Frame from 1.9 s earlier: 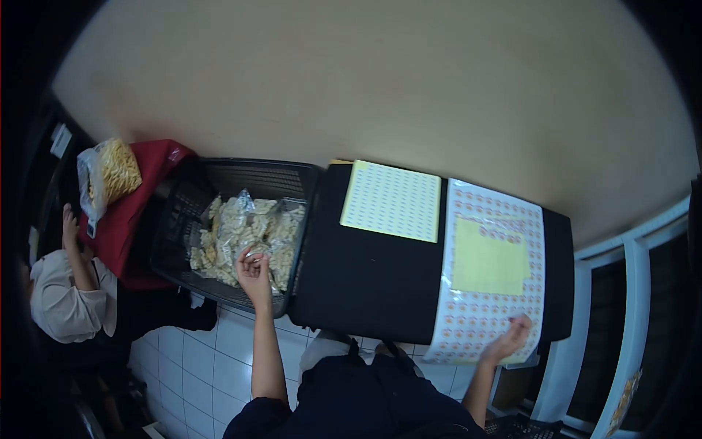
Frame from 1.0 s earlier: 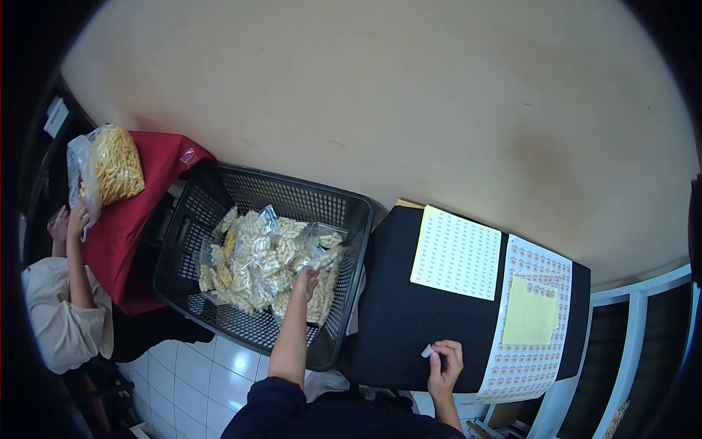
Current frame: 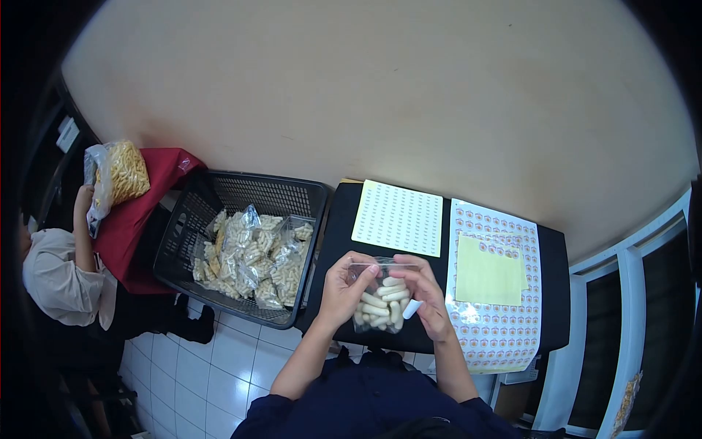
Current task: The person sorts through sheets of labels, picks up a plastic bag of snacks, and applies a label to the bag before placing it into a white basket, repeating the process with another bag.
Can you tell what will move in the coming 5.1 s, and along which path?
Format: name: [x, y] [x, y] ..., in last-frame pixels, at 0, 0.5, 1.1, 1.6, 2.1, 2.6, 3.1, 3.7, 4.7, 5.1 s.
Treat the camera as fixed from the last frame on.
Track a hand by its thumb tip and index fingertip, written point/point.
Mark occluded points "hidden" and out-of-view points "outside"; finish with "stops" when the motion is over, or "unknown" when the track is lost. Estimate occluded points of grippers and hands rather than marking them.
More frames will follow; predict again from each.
clear zip bag of white snacks: [382, 300] [387, 301] [389, 290] [371, 249] [376, 245] [376, 244] [378, 244] [382, 246] [348, 266] [336, 225]
round logo sticker: [411, 309] [427, 320] [452, 306] [402, 270] [387, 259] [383, 256] [379, 254] [384, 257] [349, 272] hidden
left hand: [375, 269]/[377, 265] [381, 284]/[392, 281] [382, 305]/[386, 276] [374, 263]/[371, 248] [385, 271]/[376, 246] [389, 273]/[377, 246] [388, 274]/[378, 249] [385, 264]/[384, 251] [343, 262]/[348, 258] [320, 220]/[340, 212]
right hand: [423, 302]/[392, 275] [437, 317]/[408, 286] [456, 302]/[419, 271] [409, 268]/[391, 258] [398, 265]/[398, 254] [388, 269]/[389, 257] [387, 264]/[384, 253] [392, 266]/[388, 250] [375, 199]/[376, 189] [371, 195]/[377, 184]

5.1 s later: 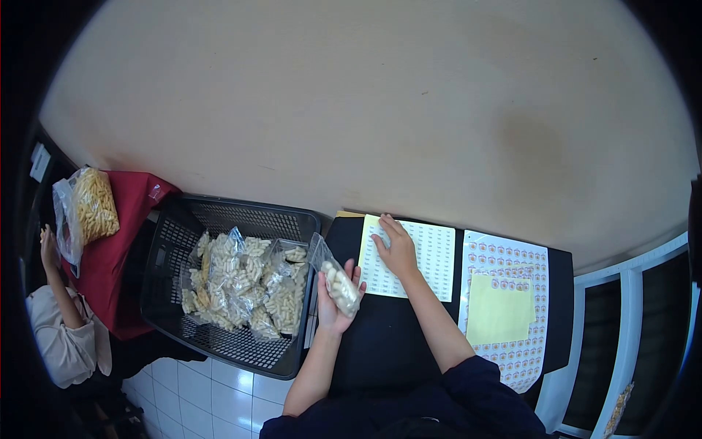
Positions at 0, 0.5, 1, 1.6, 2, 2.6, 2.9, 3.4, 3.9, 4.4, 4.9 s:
clear zip bag of white snacks: [337, 280] [339, 278] [340, 277] [346, 268] [377, 299] [397, 371] [394, 376] [398, 386] [401, 375] [407, 355] [466, 361]
round logo sticker: hidden hidden hidden [345, 271] [383, 304] hidden hidden hidden [406, 381] [414, 360] [470, 368]
small white printed label: hidden hidden [374, 229] [382, 224] [395, 292] [387, 357] [385, 364] [386, 368] [383, 356] [383, 337] [461, 336]
left hand: [317, 275]/[340, 262] [320, 271]/[345, 257] [321, 270]/[349, 257] [330, 269]/[357, 259] [377, 302]/[371, 279] [402, 362]/[398, 339] [400, 368]/[395, 344] [407, 377]/[402, 350] [405, 373]/[399, 343] [410, 353]/[390, 323] [449, 358]/[438, 324]
right hand: [375, 236]/[382, 220] [376, 234]/[379, 224] [377, 232]/[379, 226] [384, 228]/[386, 226] [400, 291]/[400, 288] [398, 363]/[400, 355] [393, 368]/[402, 360] [393, 370]/[413, 360] [421, 360]/[444, 342] [414, 368]/[435, 336] [474, 375]/[479, 362]

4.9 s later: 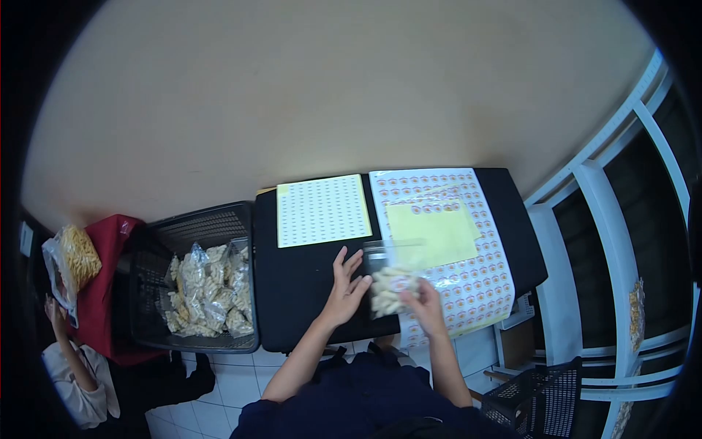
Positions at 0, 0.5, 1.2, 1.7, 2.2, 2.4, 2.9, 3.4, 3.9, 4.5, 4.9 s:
clear zip bag of white snacks: [394, 281] [543, 416] hidden hidden hidden hidden hidden hidden hidden hidden hidden
clear zip bag of white snacks: hidden hidden hidden [243, 305] [212, 275] [237, 285] [285, 288] [266, 264] stops
left hand: [367, 277]/[346, 248] [362, 285]/[357, 270] [245, 314]/[235, 310] [248, 299]/[245, 297] [211, 275]/[204, 277] [231, 286]/[211, 283] [274, 286]/[279, 269] [256, 247]/[285, 236] stops
right hand: [407, 293]/[410, 280] [563, 404]/[561, 409] [484, 288]/[492, 283] [281, 338]/[274, 335] [277, 310]/[271, 305] [257, 286]/[261, 264] [313, 268]/[314, 261] [283, 205]/[286, 186] [283, 205]/[286, 191] [285, 203]/[287, 195] [285, 200]/[287, 198]

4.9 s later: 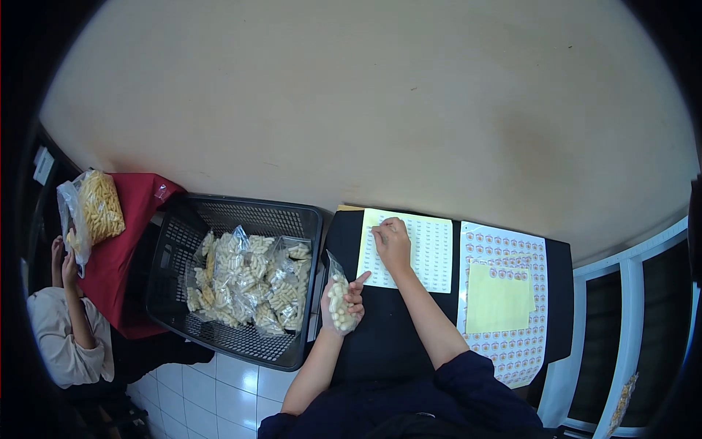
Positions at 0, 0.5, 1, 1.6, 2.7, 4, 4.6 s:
clear zip bag of white snacks: [339, 297] [365, 294] [382, 313] [382, 314] [405, 328] [468, 349] [449, 319]
small white printed label: [373, 228] [381, 226] [379, 293] [371, 290] [391, 309] hidden hidden
round logo sticker: hidden hidden hidden hidden [505, 278] [509, 270] [473, 345]
left hand: [329, 278]/[369, 274] [345, 281]/[366, 272] [376, 298]/[377, 291] [378, 295]/[382, 278] [395, 307]/[402, 306] [485, 323]/[474, 309] [437, 295]/[439, 284]
right hand: [375, 231]/[377, 229] [384, 237]/[385, 236] [388, 295]/[390, 292] [377, 293]/[381, 292] [468, 297]/[476, 294] [509, 264]/[508, 263] [473, 337]/[464, 327]

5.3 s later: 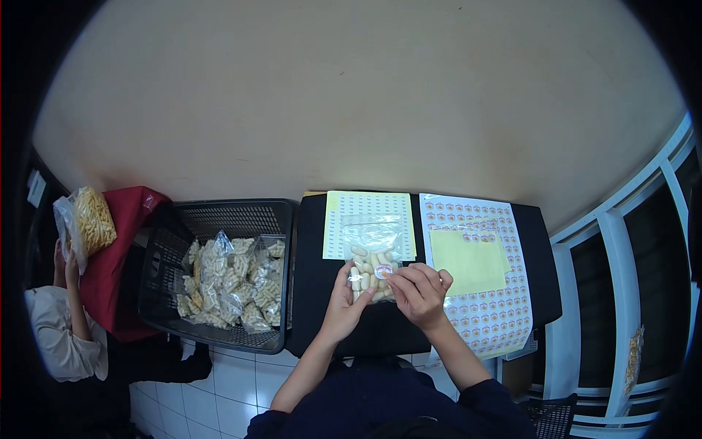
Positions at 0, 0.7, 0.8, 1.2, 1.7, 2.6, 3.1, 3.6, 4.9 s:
clear zip bag of white snacks: [372, 261] [376, 267] [376, 269] [376, 270] [380, 275] [533, 435] hidden hidden hidden
round logo sticker: [383, 272] [383, 275] [382, 278] [380, 279] [385, 287] hidden hidden hidden hidden
left hand: [373, 288]/[358, 259] [377, 289]/[366, 264] [377, 283]/[367, 263] [373, 274]/[372, 262] [382, 287]/[374, 268] [399, 311]/[401, 295] [398, 315]/[399, 299] [262, 299]/[259, 296] [256, 275]/[262, 270]
right hand: [392, 282]/[391, 276] [395, 288]/[388, 278] [393, 293]/[387, 284] [390, 311]/[387, 300] [394, 297]/[391, 271] [538, 432]/outside [534, 421]/[542, 422] [347, 335]/[340, 330] [300, 306]/[293, 288]

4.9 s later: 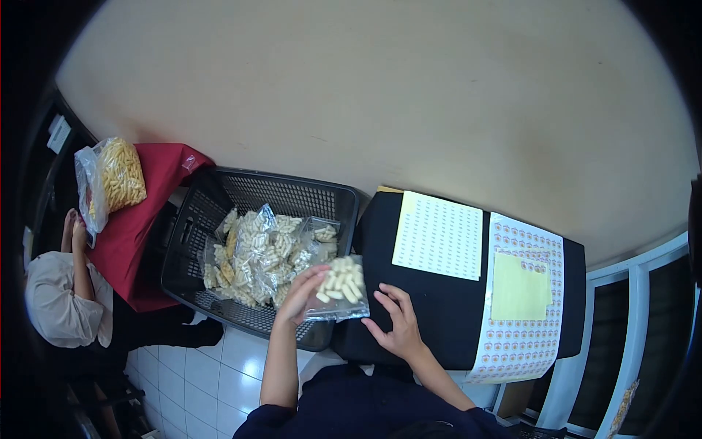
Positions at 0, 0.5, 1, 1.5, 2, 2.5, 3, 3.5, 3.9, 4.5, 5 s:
clear zip bag of white snacks: [338, 289] [430, 331] [442, 337] [400, 300] [376, 282] [378, 281] [394, 282] [426, 293] [426, 289] [428, 290] [435, 294]
small white printed label: hidden hidden hidden hidden hidden [412, 209] [421, 208] [422, 266] [423, 265] [422, 266] [419, 275]
left hand: [321, 273]/[327, 268] [419, 310]/[420, 294] [430, 318]/[436, 321] [385, 271]/[408, 270] [369, 254]/[404, 253] [371, 254]/[406, 253] [382, 259]/[403, 250] [421, 274]/[423, 265] [417, 271]/[423, 263] [418, 272]/[424, 268] [421, 274]/[423, 276]
right hand: [372, 318]/[373, 300] [452, 313]/[446, 313] [460, 320]/[458, 320] [447, 261]/[432, 258] [410, 223]/[418, 206] [413, 220]/[418, 211] [425, 213]/[426, 209] [430, 269]/[431, 267] [429, 269]/[431, 268] [429, 267]/[434, 268] [472, 273]/[481, 272]

